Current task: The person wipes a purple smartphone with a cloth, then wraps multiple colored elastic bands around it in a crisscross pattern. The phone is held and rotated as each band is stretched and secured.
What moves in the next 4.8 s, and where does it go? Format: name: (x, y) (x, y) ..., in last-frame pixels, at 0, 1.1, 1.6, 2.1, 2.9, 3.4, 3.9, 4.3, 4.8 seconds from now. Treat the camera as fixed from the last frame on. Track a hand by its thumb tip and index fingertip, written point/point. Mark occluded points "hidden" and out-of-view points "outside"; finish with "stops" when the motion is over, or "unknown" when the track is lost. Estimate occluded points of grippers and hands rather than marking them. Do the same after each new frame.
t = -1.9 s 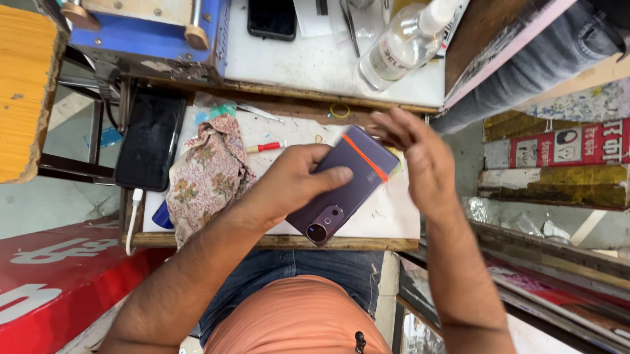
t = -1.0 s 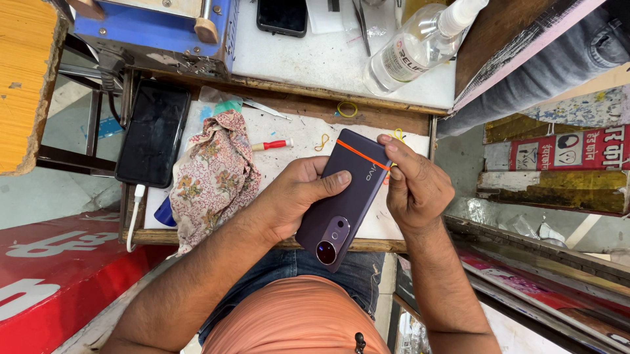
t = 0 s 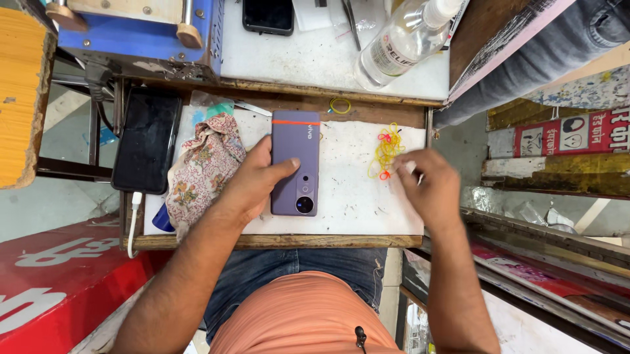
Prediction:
purple smartphone: (295, 163) (334, 195) (326, 195) (324, 204) (321, 176) (346, 163) (362, 173) (352, 159) (352, 162)
orange rubber band: (295, 123) (346, 159) (336, 159) (336, 171) (344, 149) (366, 159) (374, 172) (373, 150) (361, 132)
orange rubber band: (385, 175) hidden hidden hidden (348, 178) (335, 188) (344, 172) (349, 170) (355, 154)
left hand: (297, 160)/(300, 142) (328, 196)/(337, 172) (320, 202)/(332, 175) (317, 207)/(335, 177) (318, 188)/(326, 167) (328, 175)/(333, 163) (341, 182)/(346, 171) (340, 175)/(341, 159) (345, 171)/(350, 151)
right hand: (396, 163)/(400, 156) (347, 194)/(348, 194) (352, 185)/(353, 184) (349, 189)/(349, 187) (439, 210)/(434, 223) (356, 238)/(352, 199) (471, 150)/(409, 125) (361, 214)/(366, 209) (461, 171)/(448, 181)

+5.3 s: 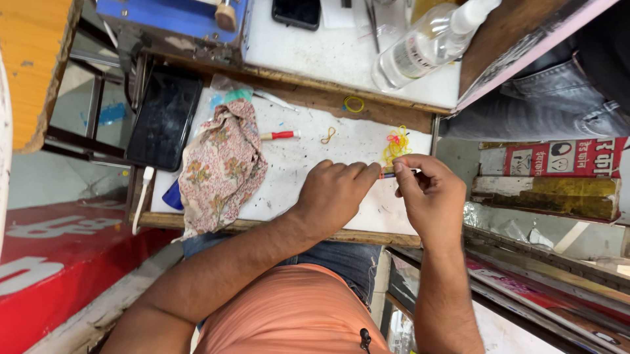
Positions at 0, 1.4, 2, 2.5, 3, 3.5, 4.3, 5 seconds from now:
purple smartphone: (384, 173) (347, 165) (358, 177) (362, 186) (359, 187) (368, 176) (323, 172) (336, 185)
orange rubber band: hidden (367, 128) (378, 176) (374, 173) (373, 170) (403, 152) (363, 182) (340, 200)
orange rubber band: hidden (354, 149) (356, 179) (361, 187) (359, 186) (388, 169) (347, 179) (334, 190)
left hand: (362, 186)/(373, 173) (339, 158)/(329, 134) (346, 187)/(339, 160) (349, 196)/(355, 166) (351, 194)/(354, 166) (333, 192)/(341, 168) (302, 165)/(297, 158) (339, 190)/(332, 175)
right hand: (399, 166)/(399, 161) (389, 171)/(380, 170) (377, 185)/(396, 162) (384, 178)/(388, 164) (384, 175)/(385, 163) (411, 159)/(397, 151) (360, 182)/(358, 174) (404, 178)/(407, 169)

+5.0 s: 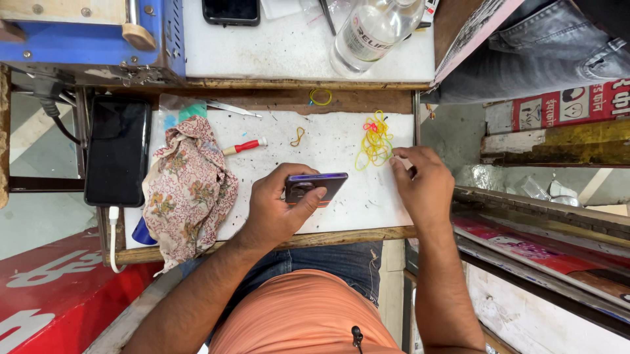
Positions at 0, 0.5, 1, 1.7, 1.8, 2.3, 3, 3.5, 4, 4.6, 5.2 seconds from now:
purple smartphone: (317, 187) (305, 180) (315, 195) (365, 193) (362, 187) (306, 142) (276, 191) (261, 188) (307, 195) (307, 204) (309, 223)
orange rubber band: (323, 202) (308, 217) (292, 236) (305, 215) (307, 212) (318, 193) (262, 240) (255, 237) (298, 243) (294, 249) (288, 269)
orange rubber band: (316, 193) (308, 203) (305, 223) (313, 199) (314, 195) (321, 174) (275, 222) (262, 218) (301, 222) (297, 230) (295, 251)
green rubber band: hidden (383, 173) (410, 151) (379, 193) (378, 187) (322, 137) (325, 142) stops
yellow rubber band: (321, 96) (321, 96) (321, 96) (321, 96) (321, 96) (321, 96) (321, 96) (324, 100) hidden hidden (336, 187)
left hand: (321, 192)/(311, 176) (310, 168)/(308, 154) (328, 182)/(330, 158) (354, 199)/(354, 177) (351, 197)/(350, 181) (310, 122)/(293, 111) (287, 177)/(281, 151) (268, 171)/(264, 151) (310, 173)/(315, 154) (311, 183)/(321, 158) (312, 204)/(328, 177)
right hand: (393, 164)/(395, 154) (390, 156)/(388, 158) (411, 154)/(383, 177) (447, 169)/(366, 153) (465, 171)/(370, 155) (329, 220)/(330, 218) (373, 141)/(375, 133) (331, 107)/(337, 102) (342, 159)/(334, 163) (339, 163)/(353, 160) (350, 172)/(366, 168)

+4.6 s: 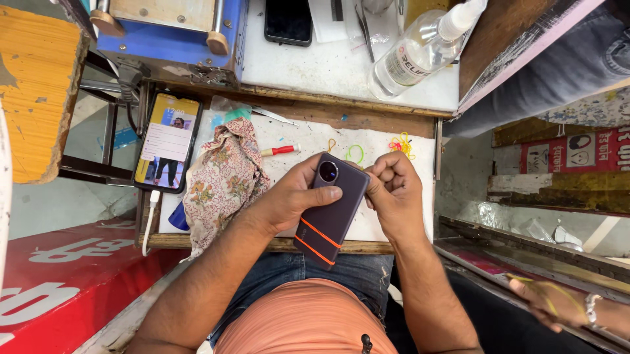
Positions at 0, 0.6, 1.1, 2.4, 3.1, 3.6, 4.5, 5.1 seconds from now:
purple smartphone: (332, 209) (333, 226) (333, 227) (339, 172) (369, 185) (380, 187) (352, 209) (317, 163)
orange rubber band: (315, 251) (310, 268) (314, 268) (330, 210) hidden hidden (329, 247) (298, 137)
orange rubber band: (320, 233) (318, 252) (321, 252) (341, 199) hidden hidden (344, 235) (316, 154)
yellow rubber band: hidden (366, 193) (367, 192) (359, 176) (387, 191) (382, 199) (373, 216) (311, 168)
left hand: (339, 190)/(348, 169) (339, 208)/(354, 186) (337, 207)/(349, 188) (349, 166)/(340, 142) (374, 195)/(368, 170) (377, 195)/(376, 178) (368, 196)/(363, 176) (312, 168)/(305, 140)
right hand: (364, 175)/(376, 174) (375, 184)/(389, 183) (371, 186)/(389, 189) (343, 217)/(340, 170) (449, 186)/(374, 179) (405, 180)/(390, 172) (412, 150)/(388, 168) (338, 204)/(338, 184)

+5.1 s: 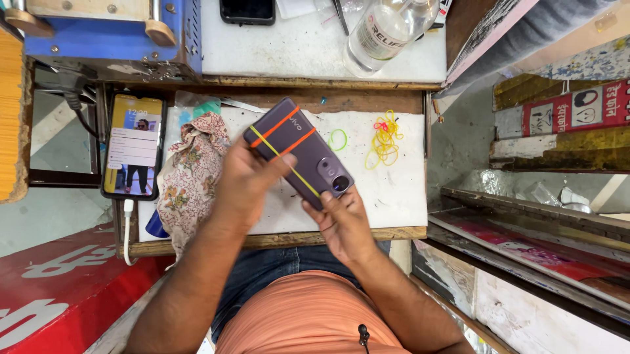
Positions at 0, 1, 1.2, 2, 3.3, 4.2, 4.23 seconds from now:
purple smartphone: (299, 152) (263, 149) (267, 151) (285, 163) (262, 167) (322, 174) (325, 177)
orange rubber band: (276, 127) (246, 109) (252, 111) (280, 123) (259, 119) (275, 162) (276, 169)
orange rubber band: (297, 143) (257, 134) (262, 137) (284, 149) (258, 150) (304, 169) (307, 174)
yellow rubber band: (285, 162) (249, 154) (253, 156) (272, 164) (243, 164) (312, 188) (316, 190)
yellow rubber band: hidden (375, 159) (375, 160) (389, 161) (430, 170) (395, 177) (398, 177)
left hand: (292, 159)/(283, 130) (271, 149)/(256, 120) (275, 152)/(262, 125) (296, 162)/(287, 137) (266, 163)/(275, 119) (303, 182)/(305, 162) (298, 189)/(305, 169)
right hand: (326, 193)/(325, 171) (388, 162)/(394, 156) (381, 164)/(386, 155) (387, 168)/(394, 163) (528, 164)/(519, 193) (372, 193)/(381, 173) (375, 193)/(383, 174)

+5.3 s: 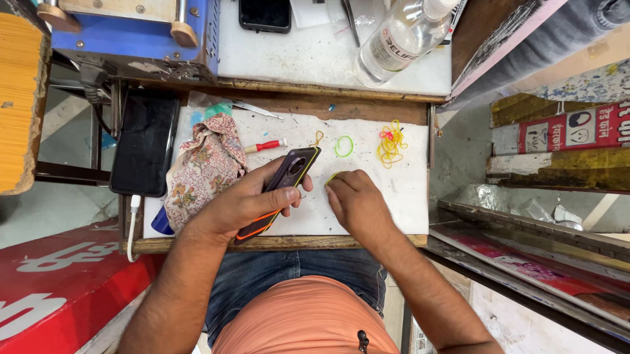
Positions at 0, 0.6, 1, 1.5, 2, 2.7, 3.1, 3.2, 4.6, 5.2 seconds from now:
purple smartphone: (279, 194) (277, 193) (280, 195) (300, 195) (310, 203) (333, 189) (291, 187) (302, 191) (325, 246) (326, 262)
orange rubber band: (254, 232) (254, 232) (259, 235) (280, 232) (290, 240) (279, 234) (272, 231) (282, 232) (281, 266) (277, 287)
orange rubber band: (264, 216) (262, 217) (267, 220) (286, 219) (295, 228) (283, 220) (277, 215) (287, 218) (304, 255) (303, 273)
yellow rubber band: (298, 181) (295, 182) (298, 185) (318, 187) (325, 205) (363, 176) (307, 186) (319, 188) (320, 259) (332, 277)
yellow rubber band: (331, 180) (316, 187) stops
yellow rubber band: hidden hidden (395, 153) (388, 163) (376, 189) (417, 183) (307, 166) (368, 164) (363, 225) (376, 241)
left hand: (294, 194)/(310, 176) (289, 195)/(308, 175) (290, 196)/(318, 164) (306, 198)/(340, 171) (293, 215)/(349, 192) (328, 233)/(358, 174) (311, 203)/(347, 170) (304, 206)/(344, 171) (363, 243)/(371, 238) (352, 263)/(369, 266)
right hand: (329, 193)/(331, 188) (399, 161)/(402, 151) (401, 158)/(408, 144) (392, 165)/(386, 168) (402, 179)/(389, 197) (489, 142)/(475, 155) (451, 169)/(434, 175) (488, 151)/(475, 158) (376, 221)/(372, 209) (380, 198)/(375, 221)

